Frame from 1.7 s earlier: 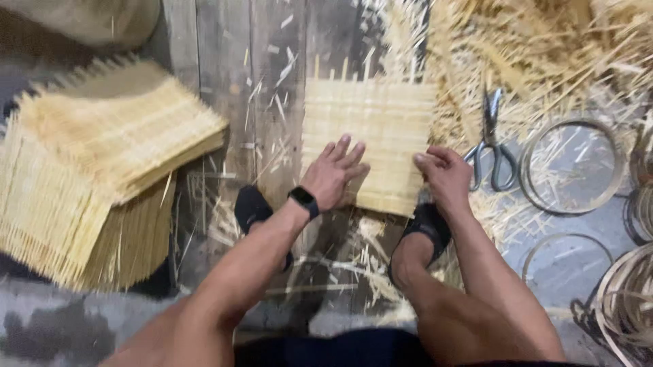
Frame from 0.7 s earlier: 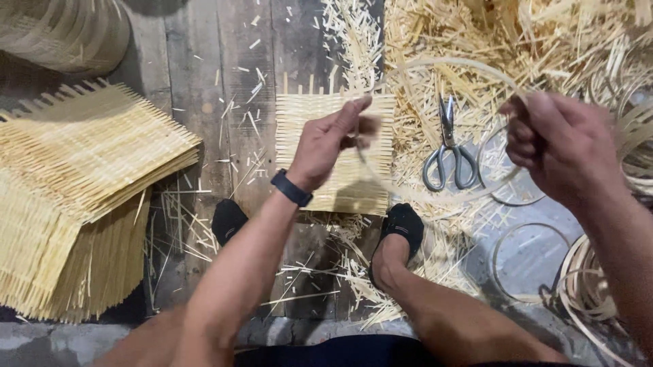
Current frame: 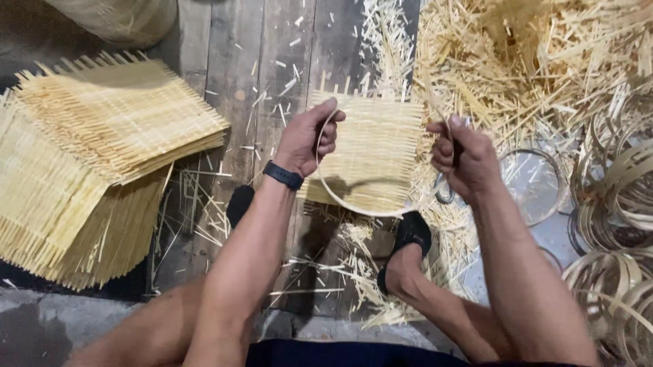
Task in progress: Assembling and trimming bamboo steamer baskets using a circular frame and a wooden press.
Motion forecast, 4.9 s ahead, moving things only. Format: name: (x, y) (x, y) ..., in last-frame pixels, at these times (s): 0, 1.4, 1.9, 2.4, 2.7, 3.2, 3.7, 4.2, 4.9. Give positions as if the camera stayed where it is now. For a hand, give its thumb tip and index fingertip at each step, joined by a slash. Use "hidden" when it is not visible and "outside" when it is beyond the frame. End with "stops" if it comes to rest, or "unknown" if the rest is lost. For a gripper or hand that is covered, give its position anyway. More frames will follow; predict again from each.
woven bamboo mat: (365, 153) (365, 153) (365, 153) (365, 153) (365, 153) (365, 153) (362, 135) (349, 147) (349, 150)
thin bamboo hoop: (384, 150) (363, 146) (356, 160) (356, 158) (353, 159) (349, 164) (355, 148) (349, 152) (347, 156)
left hand: (328, 103)/(335, 118) (309, 145)/(303, 137) (308, 157)/(300, 149) (310, 156)/(302, 149) (307, 154)/(303, 146) (305, 165)/(299, 156) (352, 114)/(352, 111) (348, 113)/(346, 116) (333, 120)/(320, 136)
right hand: (456, 118)/(435, 134) (406, 142)/(407, 135) (399, 153)/(404, 145) (397, 151)/(404, 147) (398, 152)/(404, 150) (392, 166)/(397, 163) (331, 204)/(333, 163) (361, 122)/(356, 126) (371, 116)/(369, 137)

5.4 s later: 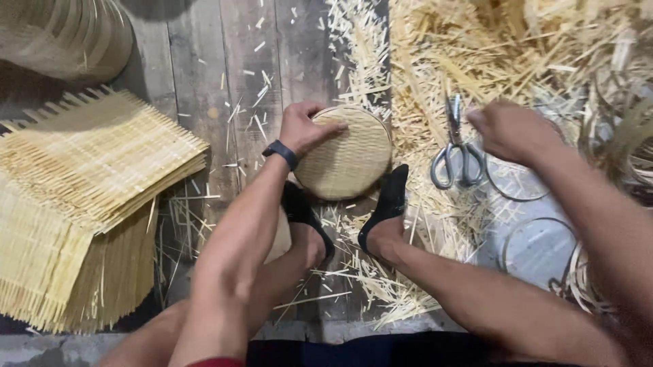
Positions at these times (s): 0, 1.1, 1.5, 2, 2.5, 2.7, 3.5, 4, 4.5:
woven bamboo mat: (344, 153) (366, 155) (363, 154) (359, 159) (362, 157) (360, 162) (374, 168) (379, 170) (384, 174)
thin bamboo hoop: (344, 153) (356, 159) (354, 157) (350, 163) (351, 161) (351, 165) (367, 169) (371, 173) (376, 175)
large metal scissors: (456, 143) (519, 250) (499, 117) (487, 196) (510, 72) (469, 141) (441, 170) (422, 170) (431, 163)
round wooden press: hidden (356, 158) (354, 157) (350, 163) (351, 161) (351, 164) (367, 167) (371, 171) (376, 174)
left hand: (344, 123)/(333, 113) (376, 167)/(322, 148) (374, 171)/(321, 149) (371, 175)/(316, 156) (375, 172)/(319, 150) (375, 168)/(317, 151) (375, 192)/(361, 142) (395, 193)/(372, 145) (391, 205)/(386, 149)
right hand: (470, 115)/(490, 127) (549, 247)/(546, 247) (522, 116)/(537, 113) (483, 200)/(480, 199) (511, 81)/(511, 88) (462, 160)/(460, 165) (429, 176)/(435, 200) (435, 183)/(449, 179) (443, 173)/(455, 164)

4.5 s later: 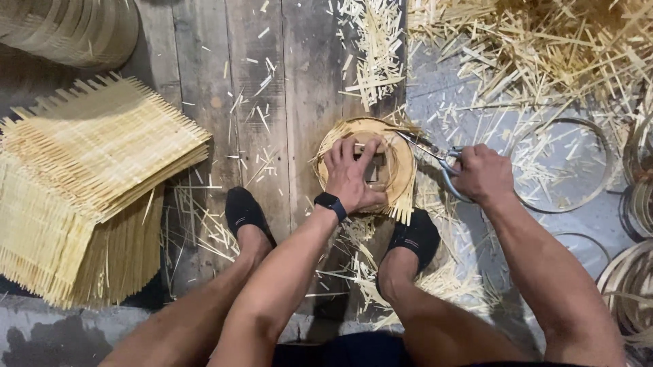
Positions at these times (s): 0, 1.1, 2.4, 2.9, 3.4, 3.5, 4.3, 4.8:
woven bamboo mat: (367, 166) (372, 162) (363, 157) (362, 163) (363, 154) (362, 154) (364, 156) (371, 161)
thin bamboo hoop: (367, 166) (372, 162) (363, 157) (362, 163) (363, 154) (362, 154) (364, 156) (371, 161)
large metal scissors: (439, 156) (428, 143) (434, 147) (426, 146) (425, 137) (428, 138) (435, 145) (465, 122)
left hand: (382, 198)/(378, 138) (355, 182)/(383, 138) (389, 177)/(361, 125) (381, 186)/(375, 134) (377, 185)/(363, 126) (393, 171)/(352, 124) (383, 185)/(381, 134) (381, 182)/(392, 143)
right hand: (451, 167)/(466, 159) (445, 154)/(459, 152) (435, 162)/(462, 147) (444, 159)/(457, 159) (445, 156)/(457, 153) (448, 152)/(458, 144) (444, 155)/(462, 149) (460, 146)/(472, 146)

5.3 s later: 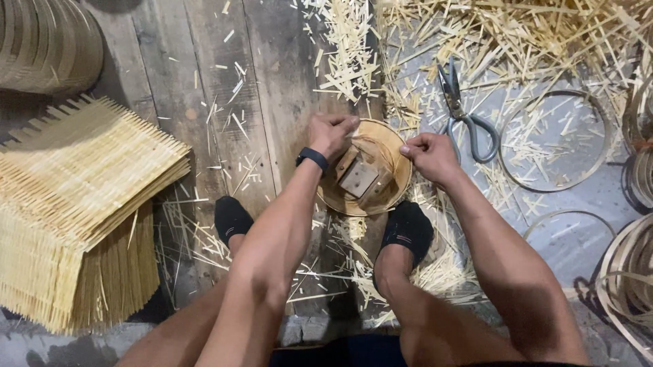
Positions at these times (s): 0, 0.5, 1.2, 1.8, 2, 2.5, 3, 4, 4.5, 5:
woven bamboo mat: (364, 167) (366, 165) (364, 162) (359, 185) (361, 187) (347, 197) outside hidden hidden hidden
thin bamboo hoop: (364, 167) (366, 165) (364, 162) (361, 185) (361, 187) (347, 193) outside hidden hidden hidden
round wooden press: (363, 169) (365, 166) (366, 161) (366, 183) (366, 185) (357, 195) (391, 197) (339, 154) hidden hidden
woven bamboo mat: (90, 168) (90, 168) (90, 168) (90, 168) (90, 168) (90, 168) (90, 168) (87, 148) (335, 149) (343, 149)
left hand: (356, 123)/(353, 121) (315, 151)/(309, 150) (341, 190)/(348, 185) (322, 169)/(333, 165) (312, 169)/(327, 166) (316, 177)/(319, 172) (319, 137)/(327, 127) (134, 141)/(142, 152) (339, 203)/(335, 190) (294, 162)/(286, 161)
right hand: (402, 148)/(406, 148) (406, 182)/(404, 188) (399, 186)/(396, 187) (359, 211)/(356, 152) (350, 212)/(347, 167) (359, 224)/(365, 162) (386, 222)/(413, 153) (388, 173)/(381, 178) (384, 157)/(389, 152) (407, 153)/(413, 145)

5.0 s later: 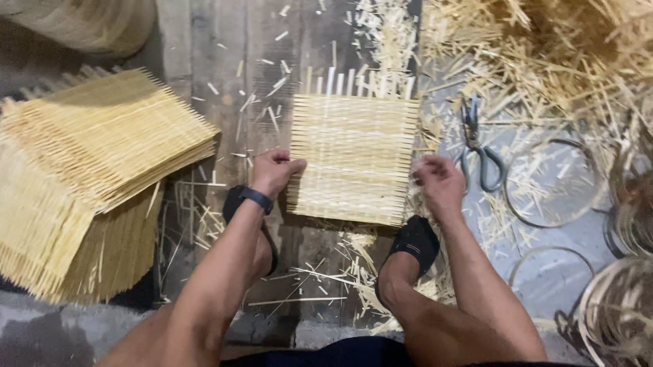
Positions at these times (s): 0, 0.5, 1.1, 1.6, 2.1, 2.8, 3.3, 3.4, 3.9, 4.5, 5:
thin bamboo hoop: (553, 183) (566, 184) (426, 170) (367, 179) (350, 170) (354, 171) (355, 170) (354, 167) (347, 171) (350, 156) (348, 150)
left hand: (304, 163)/(295, 161) (301, 164)/(287, 156) (339, 116)/(353, 136) (320, 116)/(330, 134) (311, 152)/(309, 144) (316, 153)/(309, 149) (318, 157)/(312, 150) (318, 157)/(313, 150) (323, 155)/(314, 143) (351, 114)/(355, 112) (353, 113)/(346, 121)
right hand: (413, 169)/(418, 164) (538, 214)/(539, 210) (551, 102)/(508, 126) (477, 118)/(453, 140) (410, 158)/(419, 151) (413, 158)/(419, 151) (415, 156)/(423, 149) (415, 157)/(422, 151) (383, 168)/(398, 145) (354, 170)/(356, 157) (374, 111)/(375, 118)

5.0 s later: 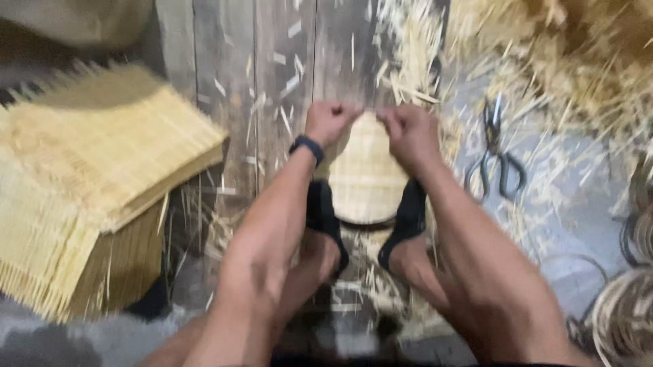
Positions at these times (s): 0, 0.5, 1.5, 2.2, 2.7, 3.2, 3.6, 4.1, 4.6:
large metal scissors: (494, 151) (494, 151) (500, 168) (476, 193) (463, 186) (456, 208) (447, 208) (447, 177) (432, 161)
round wooden press: hidden hidden (382, 180) (383, 167) (384, 169) (383, 166) (382, 168) (386, 163) (393, 173)
woven bamboo mat: (365, 168) (365, 173) (397, 194) (401, 170) (400, 172) (397, 174) (396, 176) (400, 171) (409, 176)
thin bamboo hoop: (367, 166) (364, 172) (383, 184) (383, 169) (384, 170) (383, 168) (382, 170) (386, 164) (393, 173)
left hand: (360, 113)/(351, 120) (345, 112)/(340, 119) (361, 230)/(365, 217) (398, 189)/(394, 133) (405, 187)/(390, 129) (415, 164)/(356, 139) (413, 169)/(354, 142) (412, 177)/(363, 143) (412, 193)/(384, 142)
right hand: (387, 115)/(387, 122) (397, 114)/(396, 143) (493, 207)/(519, 198) (471, 201)/(466, 215) (454, 200)/(462, 214) (460, 229)/(480, 214) (449, 224)/(470, 213) (448, 192)/(471, 187) (448, 177)/(470, 173)

